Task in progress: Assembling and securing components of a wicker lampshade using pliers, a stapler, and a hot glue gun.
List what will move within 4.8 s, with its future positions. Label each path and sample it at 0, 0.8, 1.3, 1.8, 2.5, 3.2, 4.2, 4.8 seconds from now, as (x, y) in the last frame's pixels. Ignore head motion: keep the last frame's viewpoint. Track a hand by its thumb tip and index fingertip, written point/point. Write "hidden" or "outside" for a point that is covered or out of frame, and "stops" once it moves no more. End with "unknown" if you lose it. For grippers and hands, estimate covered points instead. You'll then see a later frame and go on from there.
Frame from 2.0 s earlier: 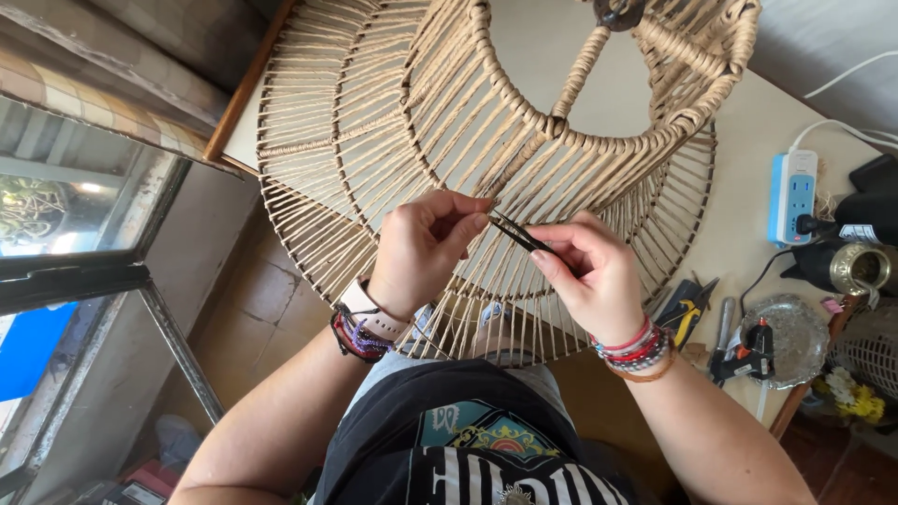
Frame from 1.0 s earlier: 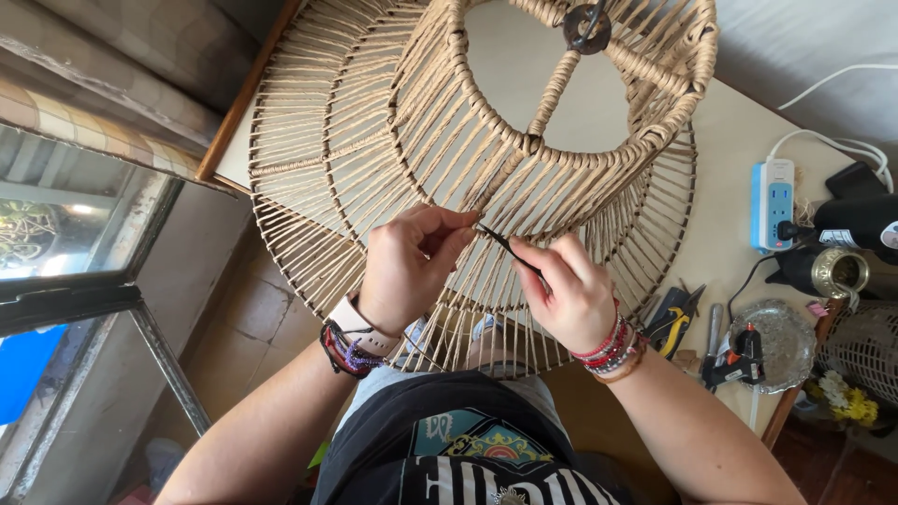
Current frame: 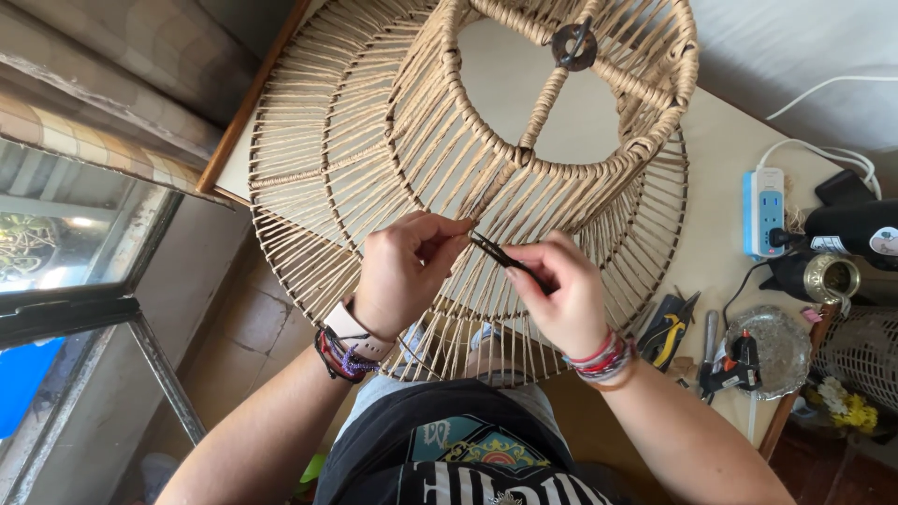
black tweezers: (505, 258) (511, 262) (512, 265) (517, 267) (522, 292) (509, 287) stops
left hand: (460, 238)/(468, 228) (462, 239)/(468, 231) (461, 239)/(469, 230) (467, 242)/(468, 233) (461, 258)/(470, 252) stops
right hand: (515, 268)/(510, 258) (516, 271)/(509, 257) (515, 269)/(510, 258) (518, 272)/(513, 257) (521, 294)/(517, 278) (511, 291)/(506, 276) (510, 287)/(506, 278) (507, 283)/(504, 274)

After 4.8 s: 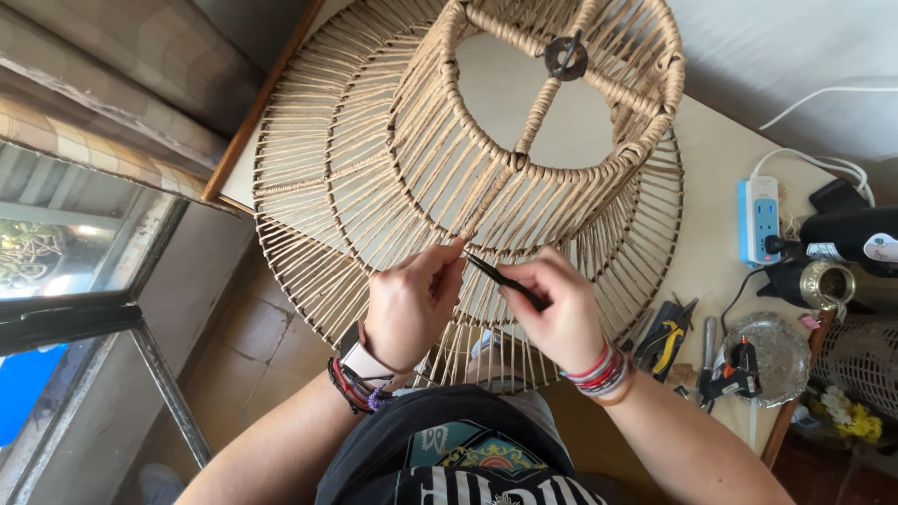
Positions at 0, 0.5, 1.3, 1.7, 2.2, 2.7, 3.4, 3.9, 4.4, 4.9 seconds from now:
black tweezers: (504, 281) (499, 281) (489, 267) (488, 266) (489, 264) (495, 277) (495, 275) (500, 280) (491, 270) (498, 278)

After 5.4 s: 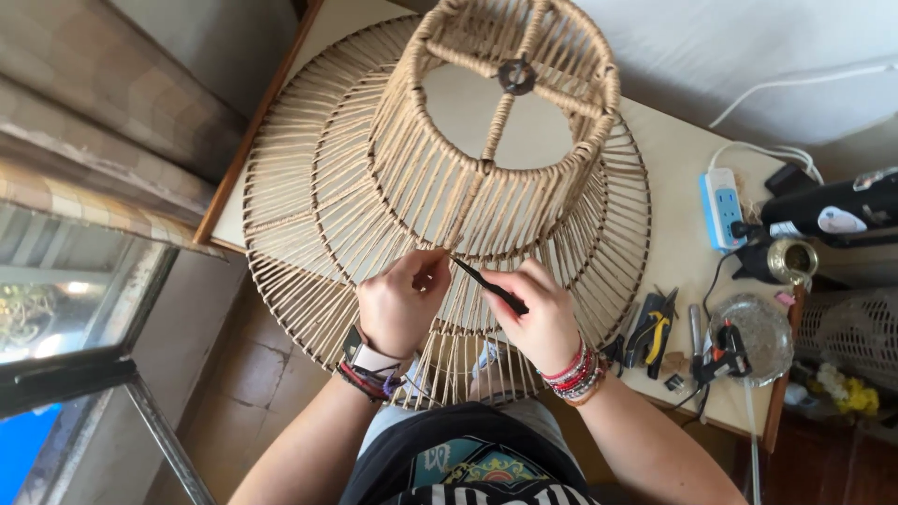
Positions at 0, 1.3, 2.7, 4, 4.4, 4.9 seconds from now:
black tweezers: (488, 285) hidden (651, 309) stops
grey metal stapler: (644, 327) (644, 327) (668, 343) (490, 314) (464, 286) (461, 282)
yellow-handled pliers: (658, 325) (676, 314) (663, 327) stops
left hand: (442, 259)/(444, 255) (672, 342)/(658, 305) (734, 326)/(704, 310) (454, 245)/(446, 251) (441, 242)/(441, 253) (444, 242)/(446, 247)
right hand: (490, 288)/(485, 275) (681, 359)/(692, 335) (701, 380)/(708, 330) (464, 345)/(466, 333) (434, 303)/(449, 312) (439, 293)/(448, 297)

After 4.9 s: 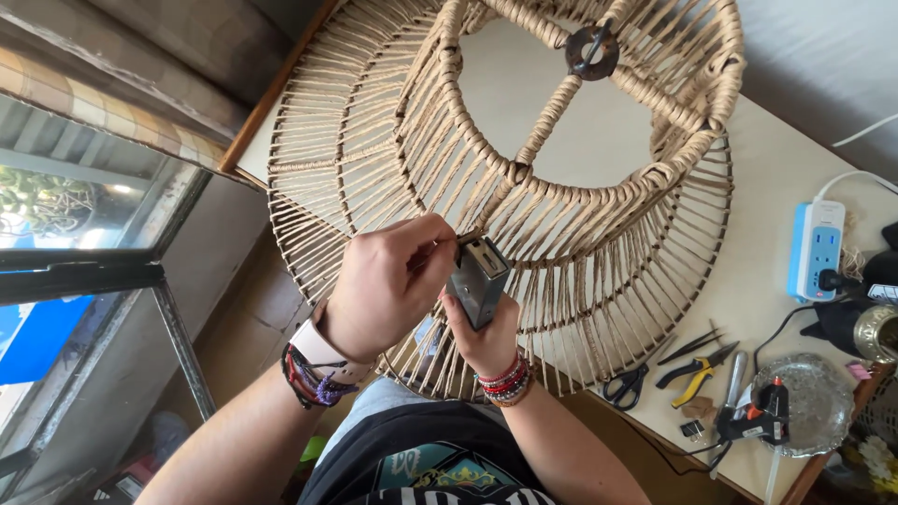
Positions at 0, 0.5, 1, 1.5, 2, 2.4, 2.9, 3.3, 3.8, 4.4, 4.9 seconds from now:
grey metal stapler: (477, 281) (484, 283) (481, 282) (485, 284) (484, 296) (520, 301) (537, 320) (532, 331) (534, 327) (531, 360) (533, 354)
left hand: (452, 251)/(454, 256) (452, 243)/(457, 256) (453, 243)/(454, 255) (454, 247)/(458, 252) (450, 250)/(455, 261) (467, 252)/(497, 261) (498, 267)/(502, 246) (501, 267)/(504, 245) (463, 254)/(464, 238) (457, 244)/(461, 235) (459, 243)/(464, 239)
right hand: (444, 295)/(455, 300) (447, 299)/(456, 299) (444, 299)/(454, 283) (458, 306)/(462, 308) (452, 318)/(453, 302) (474, 318)/(477, 289) (499, 345)/(503, 323) (494, 351)/(501, 330) (494, 349)/(499, 329) (467, 354)/(482, 309) (470, 352)/(491, 306)

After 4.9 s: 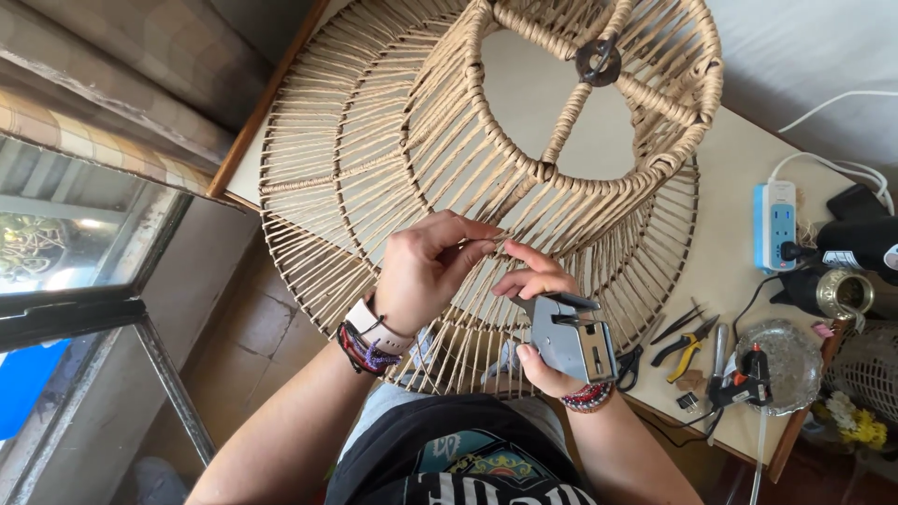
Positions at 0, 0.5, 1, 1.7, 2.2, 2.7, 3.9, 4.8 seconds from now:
grey metal stapler: (572, 337) (573, 329) (550, 333) (510, 327) (480, 315) (489, 332) (449, 331) (540, 347)
left hand: (494, 242)/(497, 238) (493, 240)/(496, 238) (498, 243)/(499, 237) (493, 236)/(497, 231) (496, 245)/(500, 240) (497, 255)/(498, 244) (492, 243)/(498, 237) (569, 366)/(530, 310)
right hand: (513, 342)/(525, 298) (518, 336)/(524, 294) (505, 341)/(507, 289) (519, 250)/(504, 251) (513, 240)/(505, 245) (513, 251)/(514, 240) (504, 249)/(498, 249) (533, 398)/(520, 356)

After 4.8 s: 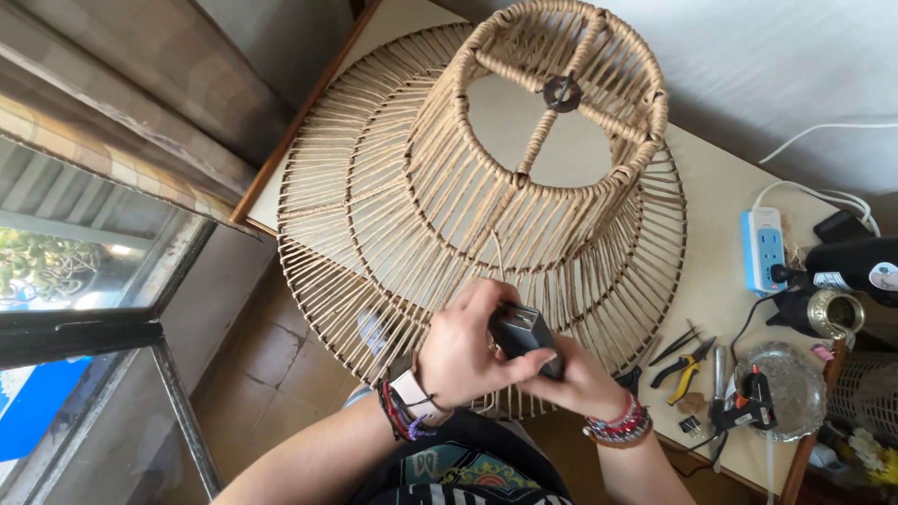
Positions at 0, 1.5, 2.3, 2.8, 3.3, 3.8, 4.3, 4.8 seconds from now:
grey metal stapler: (525, 338) (488, 278) (491, 301) (494, 305) (494, 303) (491, 293) (545, 296) (600, 339)
left hand: (547, 348)/(513, 301) (461, 236)/(464, 240) (469, 237)/(474, 240) (467, 237)/(472, 238) (467, 240)/(470, 239) (467, 236)/(472, 241) (500, 253)/(520, 250) (543, 285)/(517, 282)
right hand: (521, 389)/(510, 353) (467, 292)/(469, 296) (474, 326)/(487, 308) (470, 329)/(492, 312) (477, 327)/(494, 310) (461, 316)/(467, 301) (497, 318)/(505, 291) (566, 360)/(568, 343)

